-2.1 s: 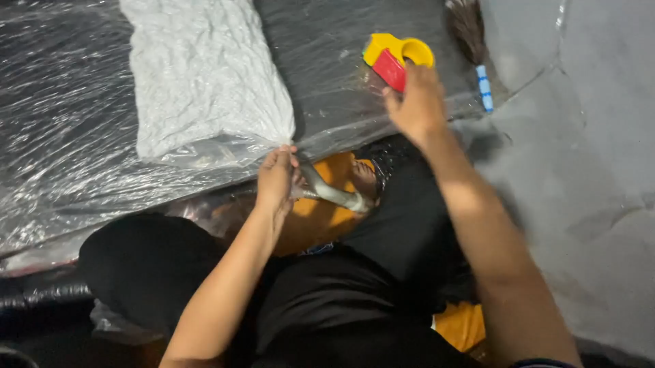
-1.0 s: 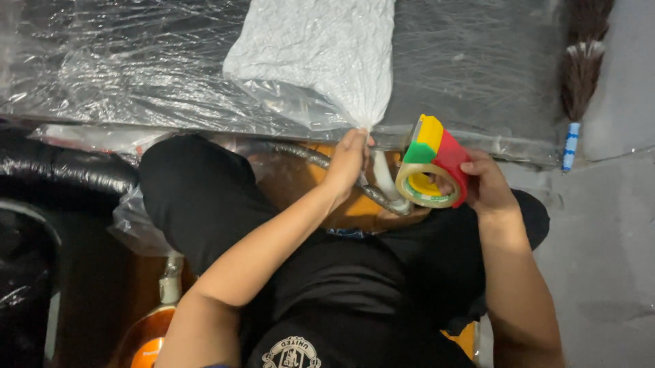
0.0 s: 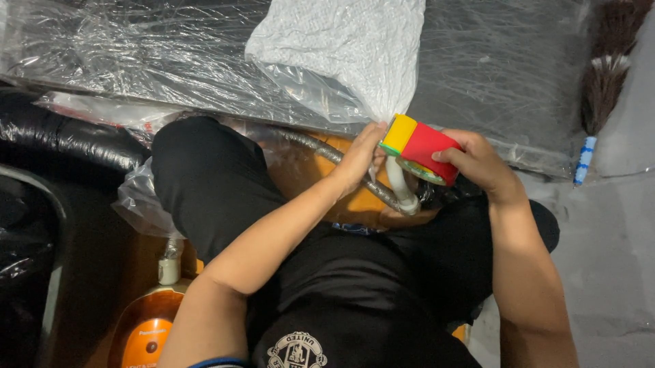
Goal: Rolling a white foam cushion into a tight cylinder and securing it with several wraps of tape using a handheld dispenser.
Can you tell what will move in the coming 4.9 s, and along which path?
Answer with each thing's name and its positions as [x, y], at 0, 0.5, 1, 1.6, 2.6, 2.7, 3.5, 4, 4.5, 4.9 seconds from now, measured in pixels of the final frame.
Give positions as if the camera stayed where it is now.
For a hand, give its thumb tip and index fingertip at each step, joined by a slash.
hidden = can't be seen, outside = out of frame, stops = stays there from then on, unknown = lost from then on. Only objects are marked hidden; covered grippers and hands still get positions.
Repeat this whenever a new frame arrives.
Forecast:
white foam cushion in clear plastic bag: [343, 46] [344, 44] [344, 42] [343, 41] [336, 48] [333, 49] [331, 56] stops
red and yellow tape dispenser: [421, 150] [424, 153] [421, 155] [423, 157] [411, 181] [413, 188] [424, 204] [415, 206] [419, 210] [412, 209]
left hand: [385, 124]/[388, 134] [383, 127]/[387, 146] [388, 122]/[386, 141] [391, 130]/[379, 144] [371, 135]/[363, 150] [363, 133]/[356, 152] [361, 135]/[351, 153] stops
right hand: [436, 155]/[430, 154] [434, 159]/[432, 159] [432, 163]/[433, 164] [433, 163]/[430, 164] [414, 176]/[413, 188] [417, 188]/[418, 200] [427, 206]/[426, 215] [416, 208]/[420, 218] [422, 213]/[422, 222] [413, 212]/[418, 220]

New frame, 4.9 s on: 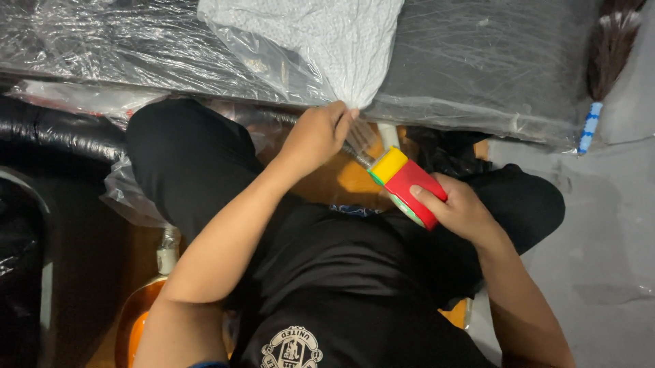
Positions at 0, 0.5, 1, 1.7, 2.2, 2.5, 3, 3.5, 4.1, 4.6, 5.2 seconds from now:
white foam cushion in clear plastic bag: [312, 31] [311, 37] [311, 28] [317, 12] [318, 19] [318, 17] [316, 21] [316, 24] [310, 23] stops
red and yellow tape dispenser: [407, 188] [378, 174] [367, 194] [520, 34] [520, 44] stops
left hand: [350, 116]/[343, 129] [356, 128]/[344, 128] [354, 120]/[340, 127] [352, 111]/[339, 135] [350, 111]/[345, 133] [348, 110]/[346, 132] [342, 123]/[334, 128] [339, 137]/[327, 134] [315, 142]/[312, 146] [315, 144]/[317, 145] [327, 150]/[324, 148]
right hand: [409, 192]/[415, 199] [375, 168]/[387, 181] [360, 190]/[371, 196] [506, 49]/[532, 45] [394, 121]/[396, 108] [373, 139]/[364, 138] [347, 138]/[340, 128] [310, 121]/[303, 120] [291, 120]/[286, 120] [329, 144]/[332, 151] [325, 131]/[329, 124]

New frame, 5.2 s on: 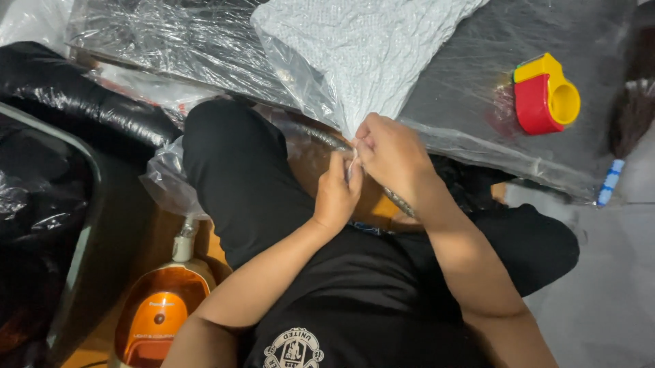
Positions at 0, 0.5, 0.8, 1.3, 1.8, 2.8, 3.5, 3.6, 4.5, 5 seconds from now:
white foam cushion in clear plastic bag: [360, 49] [365, 60] [368, 67] [372, 67] [372, 67] [371, 70] stops
left hand: [356, 163]/[353, 162] [371, 168]/[375, 162] [381, 169]/[385, 166] [395, 170]/[385, 170] [389, 175]/[382, 171] [391, 168]/[388, 170] [401, 171]/[399, 173] [400, 170]/[397, 172] [396, 169]/[392, 173] [394, 170]/[386, 175]
right hand: [359, 146]/[363, 140] [394, 161]/[396, 154] [407, 168]/[409, 161] [412, 173]/[413, 166] [416, 171]/[417, 167] [415, 173]/[414, 170] [418, 172]/[434, 168] [416, 172]/[428, 172] [402, 176]/[402, 176] [404, 173]/[398, 176]

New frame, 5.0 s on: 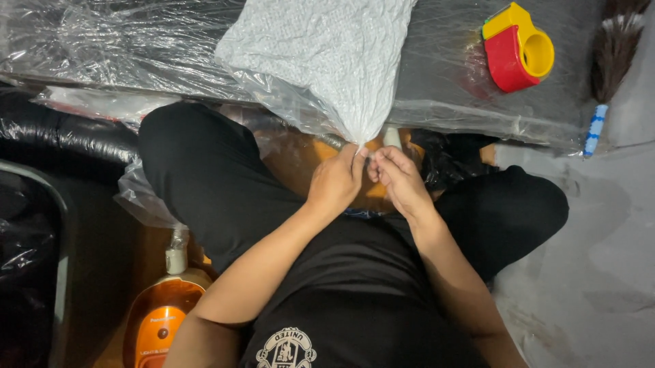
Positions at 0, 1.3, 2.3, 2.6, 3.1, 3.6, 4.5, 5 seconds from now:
white foam cushion in clear plastic bag: [322, 53] [326, 57] [326, 57] [328, 51] [345, 37] [347, 44] [350, 43] [345, 46]
left hand: [365, 154]/[361, 159] [356, 155]/[353, 178] [356, 155]/[368, 170] [356, 159]/[362, 167] [390, 161]/[393, 159] [387, 165]/[381, 157] [384, 160]/[388, 155] [385, 160]/[389, 156]
right hand: [379, 154]/[374, 158] [345, 155]/[341, 159] [367, 156]/[373, 156] [368, 165]/[357, 153] [396, 154]/[388, 146] [394, 151]/[387, 147] [394, 151]/[387, 139] [390, 148]/[403, 153]

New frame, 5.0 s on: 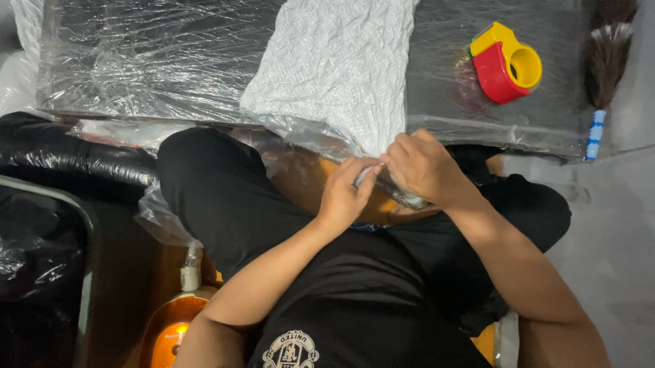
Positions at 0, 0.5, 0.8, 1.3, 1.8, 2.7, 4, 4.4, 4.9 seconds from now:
white foam cushion in clear plastic bag: [336, 70] [335, 71] [335, 72] [335, 64] [346, 54] [364, 18] outside outside outside
left hand: [379, 170]/[382, 166] [376, 169]/[379, 163] [376, 171]/[381, 164] [373, 159]/[374, 159] [355, 163]/[332, 132] [335, 97]/[339, 100] [369, 85]/[401, 44] [381, 70]/[393, 35] [396, 43]/[394, 25]
right hand: [383, 159]/[396, 163] [400, 142]/[408, 146] [383, 164]/[387, 163] [375, 176]/[369, 152] [412, 131]/[411, 120] [396, 127]/[401, 92] [431, 31]/[430, 46] [389, 78]/[413, 8] [398, 39]/[413, 19]

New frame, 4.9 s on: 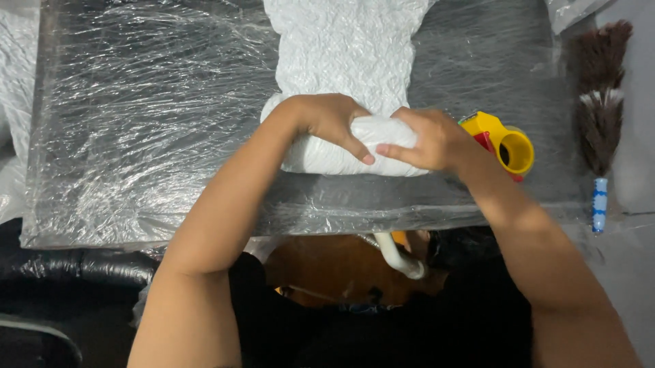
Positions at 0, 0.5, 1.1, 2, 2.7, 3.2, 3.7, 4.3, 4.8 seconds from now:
white foam cushion in clear plastic bag: [346, 92] [347, 87] [349, 84] [350, 69] [357, 106] [363, 178] [366, 158] [364, 136] [363, 119]
left hand: [377, 174]/[375, 137] [373, 114]/[360, 105] [349, 160]/[345, 107] outside [300, 46]/[278, 33] [347, 213]/[313, 150] [382, 214]/[356, 144] [383, 123]/[361, 69] [383, 72]/[348, 84]
right hand: [380, 153]/[393, 128] [378, 121]/[382, 114] [385, 113]/[405, 71] [362, 142]/[360, 73] [385, 191]/[361, 125] [382, 251]/[361, 193] [390, 202]/[377, 130] [372, 77]/[371, 65] [357, 57]/[371, 66]

